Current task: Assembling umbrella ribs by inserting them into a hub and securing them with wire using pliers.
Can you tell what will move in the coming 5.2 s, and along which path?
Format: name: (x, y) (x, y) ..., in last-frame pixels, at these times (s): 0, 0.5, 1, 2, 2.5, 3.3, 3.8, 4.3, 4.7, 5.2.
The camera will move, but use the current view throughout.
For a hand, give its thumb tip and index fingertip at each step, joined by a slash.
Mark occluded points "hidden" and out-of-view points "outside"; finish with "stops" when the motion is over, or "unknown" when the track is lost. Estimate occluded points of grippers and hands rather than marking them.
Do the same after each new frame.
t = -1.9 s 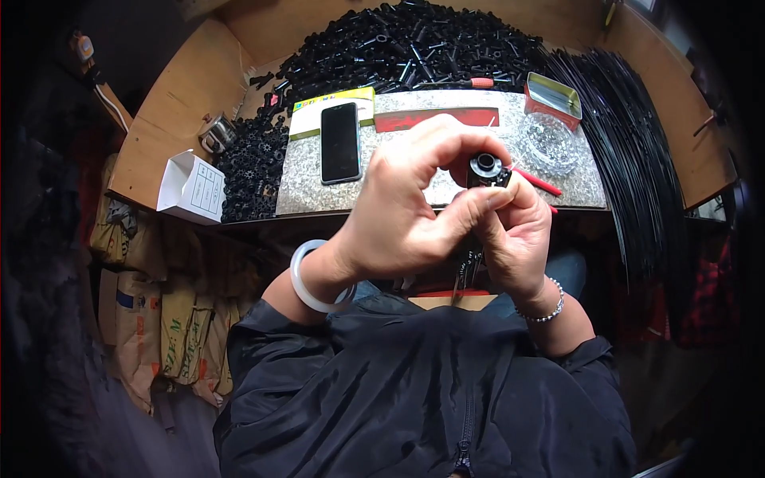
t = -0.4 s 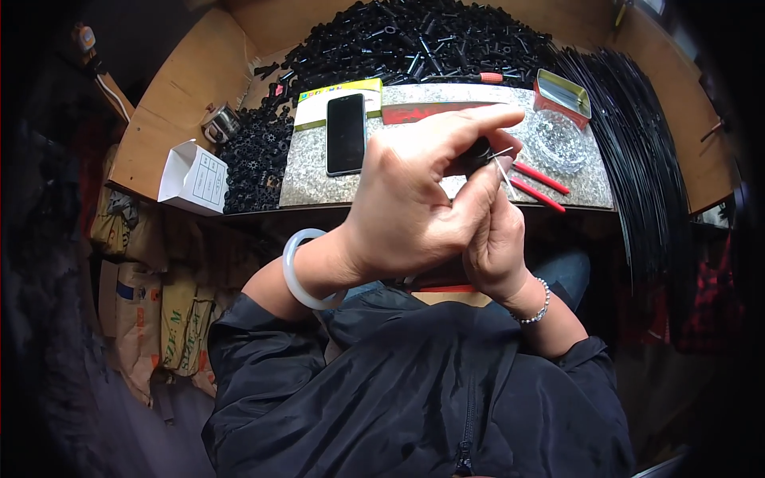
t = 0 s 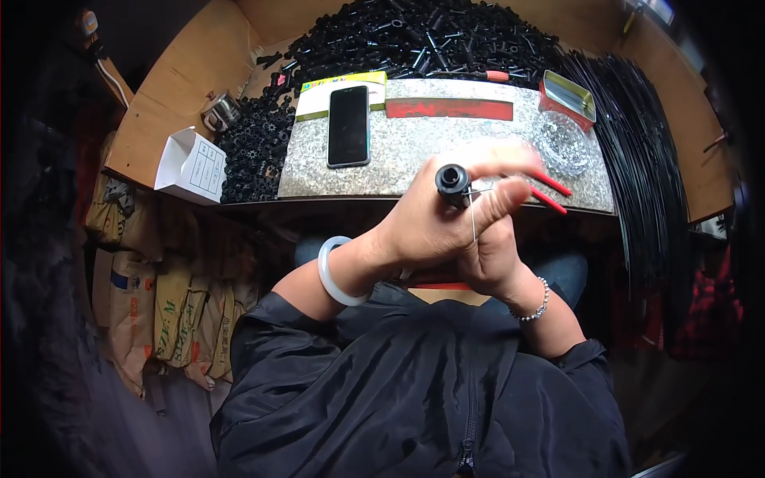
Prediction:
umbrella rib assembly with black hub: (452, 183) (461, 210) (423, 182) (439, 181) (444, 193) (451, 195) (424, 186) (435, 189) (451, 201) (448, 216)
red-handled pliers: (540, 186) (540, 186) (513, 166) (511, 248) (517, 234) (509, 233) (554, 137) (532, 129) (578, 139) (555, 256)
left hand: (527, 195)/(535, 169) (491, 186)/(508, 171) (462, 157)/(479, 165) (471, 157)/(492, 163) (478, 170)/(493, 173) (488, 177)/(499, 181) (464, 161)/(478, 156) (474, 172)/(486, 174) (488, 183)/(501, 182) (490, 191)/(501, 189)
right hand: (446, 223)/(437, 215) (477, 215)/(491, 208) (531, 188)/(540, 184) (534, 347)/(518, 298) (545, 267)/(542, 216) (532, 270)/(513, 249) (571, 157)/(572, 152) (550, 145)/(558, 144) (553, 144)/(550, 143) (506, 194)/(516, 181)

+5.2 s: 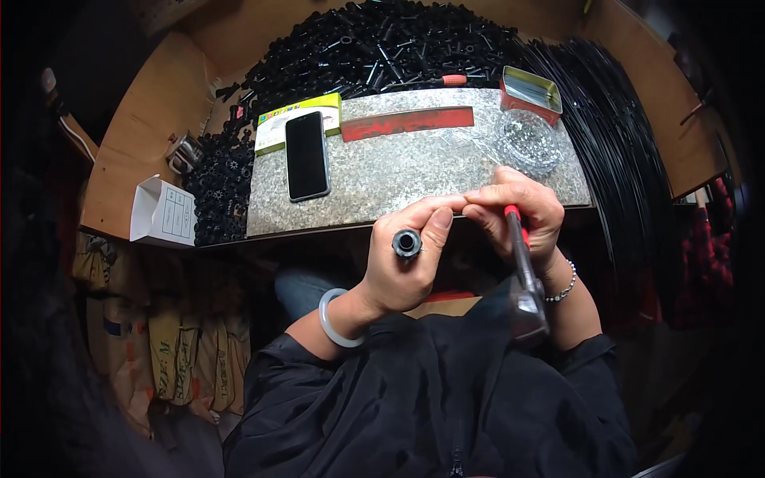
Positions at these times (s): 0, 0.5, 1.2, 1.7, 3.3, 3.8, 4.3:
umbrella rib assembly with black hub: (406, 245) (417, 237) (412, 230) (408, 227) (395, 200) (371, 187) (357, 182)
red-handled pliers: (524, 272) (504, 310) (480, 334) (524, 253) (487, 229) (476, 216) (487, 175)
left hand: (447, 213)/(460, 207) (453, 211)/(466, 190) (464, 236)/(462, 175) (478, 235)/(458, 165) (418, 169)/(439, 168) (409, 153)/(438, 164) (419, 172)/(428, 138)
right hand: (465, 214)/(474, 199) (458, 219)/(468, 209) (414, 254)/(431, 233) (439, 236)/(440, 222) (508, 275)/(538, 289) (507, 258)/(529, 257) (514, 213)/(515, 184)

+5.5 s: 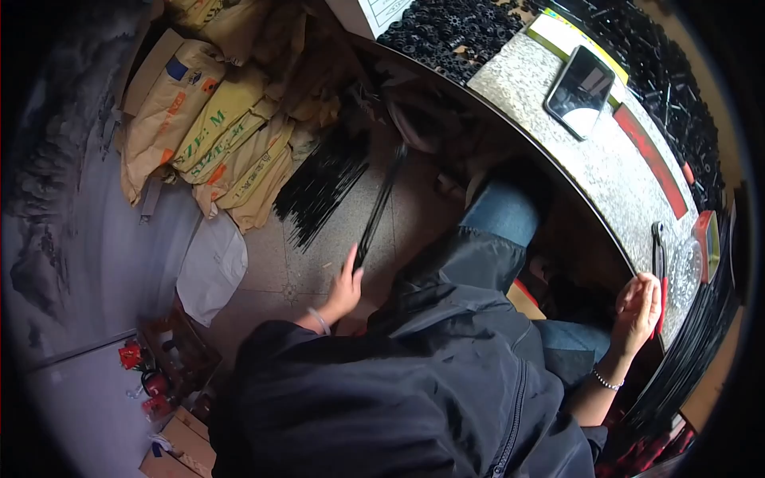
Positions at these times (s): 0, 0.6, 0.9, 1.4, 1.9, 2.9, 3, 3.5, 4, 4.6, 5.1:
left hand: (361, 267)/(351, 240) (293, 74)/(377, 43) (581, 266)/(578, 224) (613, 276)/(616, 263) (607, 281)/(612, 276) (608, 289)/(617, 288) (617, 294)/(626, 293) unknown

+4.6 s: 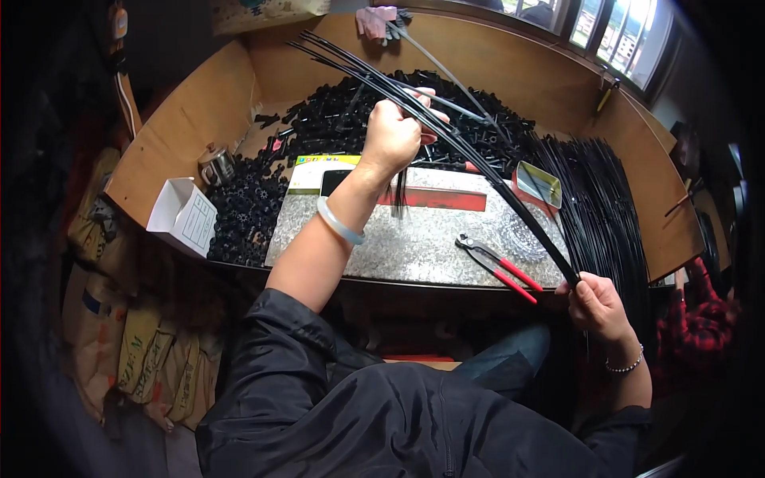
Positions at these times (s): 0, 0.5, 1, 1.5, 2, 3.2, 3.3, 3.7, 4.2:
bundle of black umbrella ribs: (440, 129) (403, 131) (424, 137) (432, 139) (384, 126) (430, 140) (436, 150) (445, 160) (451, 168)
left hand: (426, 96)/(433, 94) (398, 102)/(404, 95) (429, 108)/(434, 91) (459, 138)/(450, 94) (397, 104)/(415, 93) (467, 146)/(484, 133) (474, 154)/(489, 141) (478, 166)/(483, 135) (479, 160)/(489, 147)
right hand: (578, 282)/(560, 293) (634, 277)/(630, 299) (602, 250)/(580, 257) (559, 274)/(537, 284) (636, 300)/(637, 294) (572, 245)/(559, 243) (573, 228)/(555, 225) (546, 222)/(525, 223) (515, 304)/(493, 276)

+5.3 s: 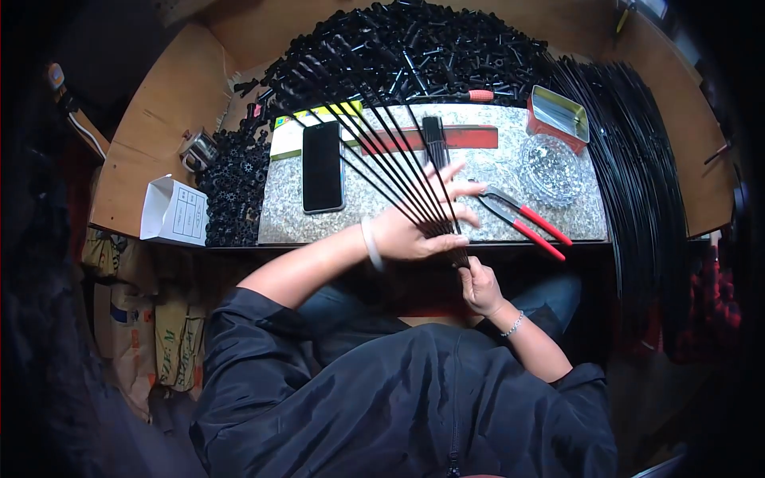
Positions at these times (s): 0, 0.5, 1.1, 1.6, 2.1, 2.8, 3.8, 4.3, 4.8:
bundle of black umbrella ribs: (440, 213) (446, 232) (442, 226) (442, 233) stops
thin silver wire: hidden hidden hidden (485, 92) (451, 124) (448, 125) (445, 126) (427, 128) (419, 98)
left hand: (455, 248)/(473, 220) (441, 256)/(486, 251) (445, 251)/(489, 256) (443, 249)/(489, 255) (447, 252)/(490, 255) stops
right hand: (457, 270)/(458, 261) (563, 140)/(565, 139) (550, 119)/(553, 116) (511, 98)/(512, 96) (460, 123)/(462, 121) (460, 121)/(463, 122) (457, 121)/(461, 122) (448, 118)/(452, 119) (440, 104)/(443, 104)

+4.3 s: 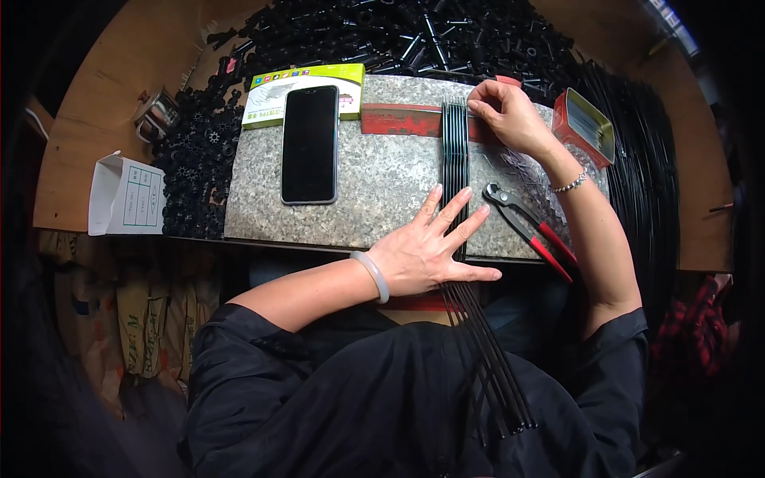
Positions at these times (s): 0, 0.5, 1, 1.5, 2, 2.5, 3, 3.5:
bundle of black umbrella ribs: (457, 239) (457, 238) (455, 233) (453, 232) (452, 233) (451, 232) (450, 231) (449, 195)
thin silver wire: (445, 110) (443, 74) (458, 108) (459, 112) (455, 113) (442, 110) (439, 111) hidden
right hand: (473, 104)/(475, 105) (467, 86)/(469, 86) (487, 104)/(490, 110) (486, 106)/(489, 110) (480, 105)/(482, 110) (470, 101)/(470, 105) (461, 87)/(452, 77) (565, 123)/(566, 120)

